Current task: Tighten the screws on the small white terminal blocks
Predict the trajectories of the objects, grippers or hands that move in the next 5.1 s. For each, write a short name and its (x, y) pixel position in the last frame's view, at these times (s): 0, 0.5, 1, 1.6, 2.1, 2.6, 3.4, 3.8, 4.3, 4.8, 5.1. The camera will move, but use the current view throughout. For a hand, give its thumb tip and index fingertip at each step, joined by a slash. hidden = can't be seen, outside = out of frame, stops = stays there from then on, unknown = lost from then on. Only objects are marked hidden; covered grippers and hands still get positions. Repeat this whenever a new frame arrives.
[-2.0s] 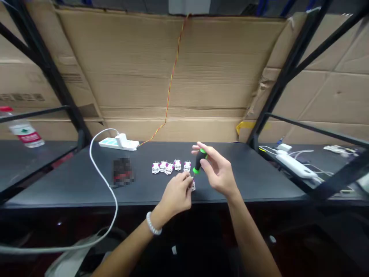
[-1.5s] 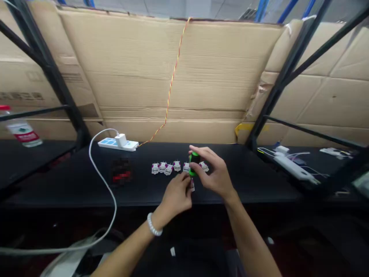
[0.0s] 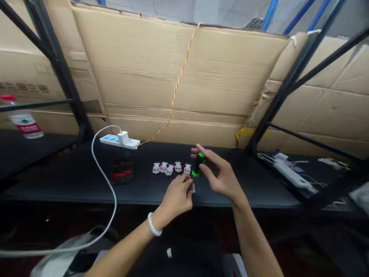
green and black screwdriver: (197, 168) (197, 171) (198, 169) (198, 169) (197, 168) (195, 170) (197, 169) (198, 170) (254, 166) (257, 168) (256, 168)
small white terminal block: (193, 188) (193, 188) (193, 188) (192, 188) (193, 187) (193, 187) (193, 188) (192, 188) (184, 186) stops
left hand: (189, 190)/(193, 191) (188, 192)/(193, 192) (189, 192)/(193, 191) (188, 191)/(193, 190) (188, 191)/(193, 190) (189, 192)/(194, 191) (188, 192)/(194, 192) (188, 191)/(193, 191) (194, 171)/(197, 174) (196, 170)/(199, 172) (197, 169)/(199, 173)
right hand: (198, 165)/(193, 146) (195, 167)/(194, 152) (200, 165)/(196, 147) (199, 167)/(196, 148) (199, 165)/(194, 147) (200, 165)/(194, 150) (200, 165)/(194, 155) (199, 164)/(197, 155) (269, 160)/(280, 151) (272, 161)/(280, 153) (269, 162)/(277, 153)

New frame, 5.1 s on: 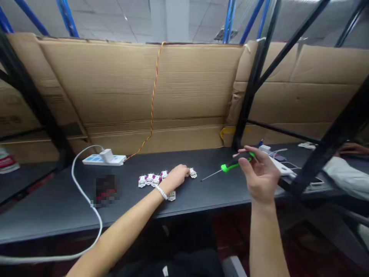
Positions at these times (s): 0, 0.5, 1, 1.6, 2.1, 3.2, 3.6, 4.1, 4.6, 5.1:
green and black screwdriver: (229, 166) (229, 168) (226, 169) (217, 171) (197, 174) (186, 178) (184, 178) (185, 177) (183, 176) (174, 176)
left hand: (186, 175)/(188, 179) (175, 181)/(176, 185) (173, 192)/(174, 198) (174, 194)/(175, 199) (175, 195)/(177, 199) stops
right hand: (238, 158)/(243, 149) (239, 159)/(245, 149) (234, 159)/(240, 150) (224, 162)/(229, 151) (202, 167)/(204, 156) (191, 172)/(191, 159) (190, 173)/(189, 158) (190, 173)/(191, 155) (188, 171)/(187, 153) (169, 174)/(168, 162)

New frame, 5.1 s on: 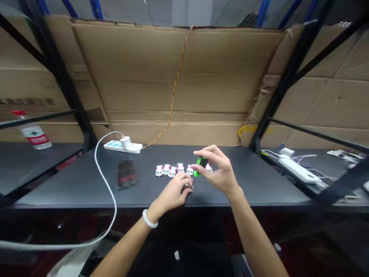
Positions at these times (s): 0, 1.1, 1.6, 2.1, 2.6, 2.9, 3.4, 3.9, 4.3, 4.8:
right hand: (193, 166)/(193, 154) (194, 163)/(190, 148) (193, 164)/(191, 150) (195, 162)/(190, 144) (190, 166)/(188, 153) (192, 165)/(186, 151) (189, 166)/(186, 152) (194, 164)/(188, 145) (193, 164)/(187, 150) (192, 165)/(191, 150)

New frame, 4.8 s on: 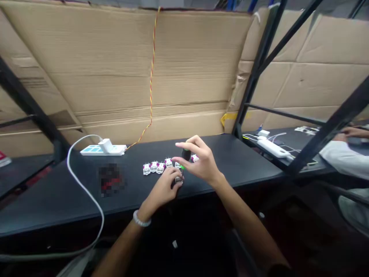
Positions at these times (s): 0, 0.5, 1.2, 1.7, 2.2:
green and black screwdriver: (184, 160) (179, 160) (200, 156) (229, 151) (238, 150)
left hand: (180, 183)/(183, 183) (180, 183)/(184, 182) (185, 183)/(189, 182) (185, 167)/(190, 164) (198, 172)/(200, 171)
right hand: (175, 159)/(173, 144) (175, 158)/(170, 145) (207, 148)/(206, 138) (240, 144)/(244, 135) (250, 142)/(253, 133)

